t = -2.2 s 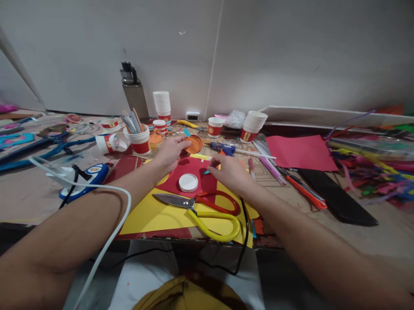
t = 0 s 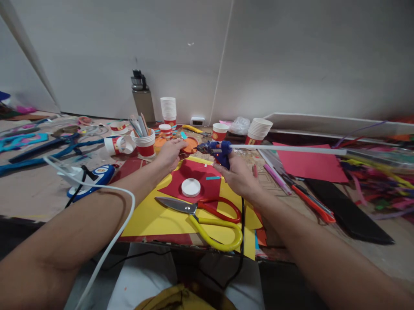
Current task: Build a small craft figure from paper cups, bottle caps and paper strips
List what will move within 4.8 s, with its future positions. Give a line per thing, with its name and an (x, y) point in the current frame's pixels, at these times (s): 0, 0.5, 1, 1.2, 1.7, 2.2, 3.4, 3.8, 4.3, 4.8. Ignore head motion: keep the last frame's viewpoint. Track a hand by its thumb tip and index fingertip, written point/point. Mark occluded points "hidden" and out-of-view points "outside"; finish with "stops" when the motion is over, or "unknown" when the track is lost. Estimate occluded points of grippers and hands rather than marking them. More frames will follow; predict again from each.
blue hot glue gun: (221, 151) (219, 151) (219, 151) (219, 152) (218, 153) (230, 145) (232, 156) stops
orange paper disc with blue tab: (190, 146) (191, 145) (191, 145) (190, 145) (193, 146) (187, 143) (197, 146) (202, 151) (206, 153) (206, 153)
red bottle cap: (190, 147) (191, 146) (191, 146) (190, 146) (189, 146) (187, 145) (196, 148) (202, 152) (206, 154) (206, 154)
light blue paper strip: (213, 178) (213, 178) (213, 178) (213, 178) (213, 178) (213, 178) (211, 177) (210, 161) (212, 159) (213, 160)
left hand: (189, 144)/(186, 143) (190, 144)/(187, 143) (190, 143)/(187, 143) (192, 142)/(189, 143) (193, 145)/(192, 147) (188, 142)/(186, 142) (195, 144)/(192, 144) (202, 149)/(199, 149) (207, 151)/(205, 151) (207, 152)/(204, 151)
right hand: (215, 164)/(215, 156) (215, 164)/(214, 155) (216, 165)/(213, 153) (216, 165)/(214, 156) (217, 166)/(215, 158) (223, 156)/(221, 155) (215, 177)/(216, 179) (213, 161)/(219, 159) (214, 160)/(219, 159) (214, 156)/(218, 158)

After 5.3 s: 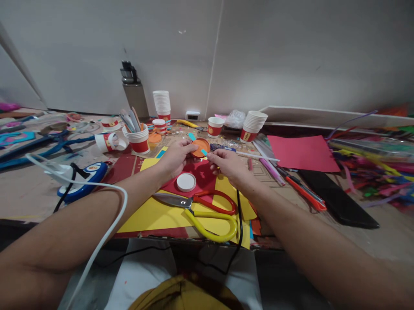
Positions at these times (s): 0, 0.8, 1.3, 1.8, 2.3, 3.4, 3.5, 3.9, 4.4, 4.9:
orange paper disc with blue tab: (200, 147) (199, 149) (200, 149) (204, 150) (201, 149) (208, 145) (208, 145) (205, 149) (210, 153) (214, 151)
light blue paper strip: (205, 153) (204, 155) (204, 155) (206, 156) (209, 157) (216, 158) (214, 158) (205, 161) (207, 166) (210, 160)
left hand: (200, 146)/(199, 146) (205, 153)/(201, 147) (206, 154)/(201, 149) (207, 156)/(205, 148) (203, 152)/(203, 146) (202, 140)/(209, 140) (202, 139)/(210, 140) (200, 137)/(208, 145) (206, 142)/(213, 148) (200, 142)/(208, 145)
right hand: (206, 154)/(211, 161) (204, 157)/(209, 162) (203, 155)/(206, 159) (206, 156)/(208, 159) (211, 145)/(211, 154) (209, 154)/(211, 153) (207, 154)/(209, 153) (213, 144)/(213, 145) (214, 146)/(216, 148) (221, 145)/(223, 148)

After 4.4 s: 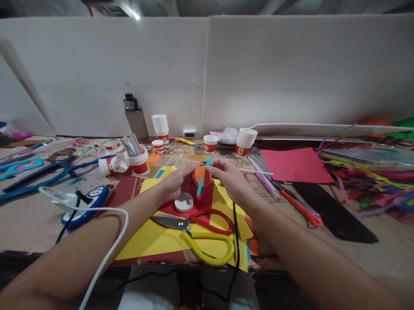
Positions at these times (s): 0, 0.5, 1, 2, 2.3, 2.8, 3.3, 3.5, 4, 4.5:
blue hot glue gun: (217, 166) (217, 166) (217, 166) (217, 166) (217, 166) (217, 166) (219, 166) (221, 160) (214, 154) (210, 159)
orange paper disc with blue tab: (202, 175) (206, 172) (209, 177) (201, 191) stops
red bottle cap: (197, 175) (195, 173) (183, 163) (178, 161) (178, 160) (180, 163) (184, 162) (183, 159) (181, 160) (186, 161)
light blue paper strip: (200, 187) (202, 182) (209, 187) (205, 202) stops
left hand: (199, 163)/(206, 168) (195, 162)/(202, 165) (179, 152)/(192, 155) (170, 148)/(186, 151) (171, 152)/(183, 148) (174, 154)/(187, 154) (180, 154)/(190, 153) (178, 151)/(188, 152) (175, 150)/(184, 152) (178, 152)/(189, 154)
right hand: (206, 168)/(209, 168) (212, 166)/(215, 169) (211, 170)/(214, 172) (201, 185)/(203, 185) (221, 168)/(222, 172) (204, 183)/(207, 180) (220, 175)/(224, 175) (222, 170)/(224, 169) (210, 167)/(209, 167) (209, 170)/(206, 159)

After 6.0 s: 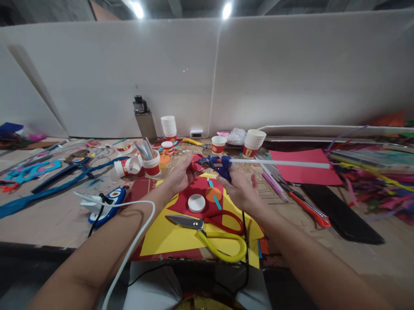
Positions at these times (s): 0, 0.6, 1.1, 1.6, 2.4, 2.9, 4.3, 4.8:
blue hot glue gun: (221, 164) (223, 162) (223, 164) (232, 159) (233, 169) (233, 169) hidden hidden
orange paper disc with blue tab: (214, 195) (214, 195) (214, 195) (214, 195) (211, 194) (215, 189) (214, 174) (212, 176)
light blue paper strip: (217, 204) (217, 204) (217, 204) (217, 204) (217, 204) (218, 200) (213, 184) (212, 186)
left hand: (190, 154)/(198, 155) (190, 153)/(197, 154) (188, 152)/(196, 153) (186, 151)/(195, 154) (184, 153)/(196, 158) (187, 153)/(199, 158) (210, 167)/(218, 169) (216, 176)/(218, 171)
right hand: (220, 176)/(216, 166) (220, 174)/(216, 165) (222, 173)/(219, 167) (230, 167)/(228, 169) (214, 197)/(217, 191) (216, 186)/(220, 183) (219, 171)/(217, 171) (218, 173)/(216, 172)

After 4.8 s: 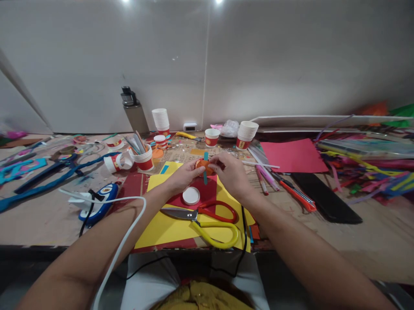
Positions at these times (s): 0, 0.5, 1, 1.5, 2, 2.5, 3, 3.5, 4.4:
left hand: (208, 167)/(212, 162) (210, 169)/(213, 164) (208, 167)/(212, 165) (202, 162)/(211, 163) (208, 164)/(214, 166) (212, 171)/(214, 166) (214, 172)/(214, 170) (210, 173)/(212, 169) (210, 168)/(211, 164)
right hand: (211, 164)/(210, 164) (212, 164)/(213, 162) (210, 164)/(209, 160) (212, 160)/(212, 164) (213, 159)/(212, 163) (213, 159)/(212, 163) (212, 160)/(212, 164) (212, 159)/(211, 161) (217, 157)/(213, 158)

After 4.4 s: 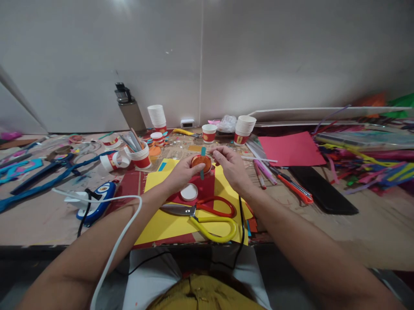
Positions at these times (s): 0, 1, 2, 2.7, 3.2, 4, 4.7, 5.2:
orange paper disc with blue tab: (201, 163) (210, 164) (206, 156) (207, 157) (208, 159) (208, 160) (205, 160) (204, 160)
light blue paper strip: (202, 174) (208, 175) (198, 163) stops
left hand: (207, 164)/(208, 160) (203, 159)/(215, 162) (211, 167)/(204, 145) (215, 170)/(203, 148) (214, 168)/(202, 148) (215, 169)/(207, 151) (209, 163)/(201, 152) (206, 160)/(203, 149)
right hand: (214, 152)/(210, 153) (214, 153)/(217, 157) (217, 152)/(219, 155) (216, 152)/(219, 154) (212, 154)/(217, 154) (211, 155)/(219, 153) (217, 150)/(219, 156) (213, 155)/(215, 156)

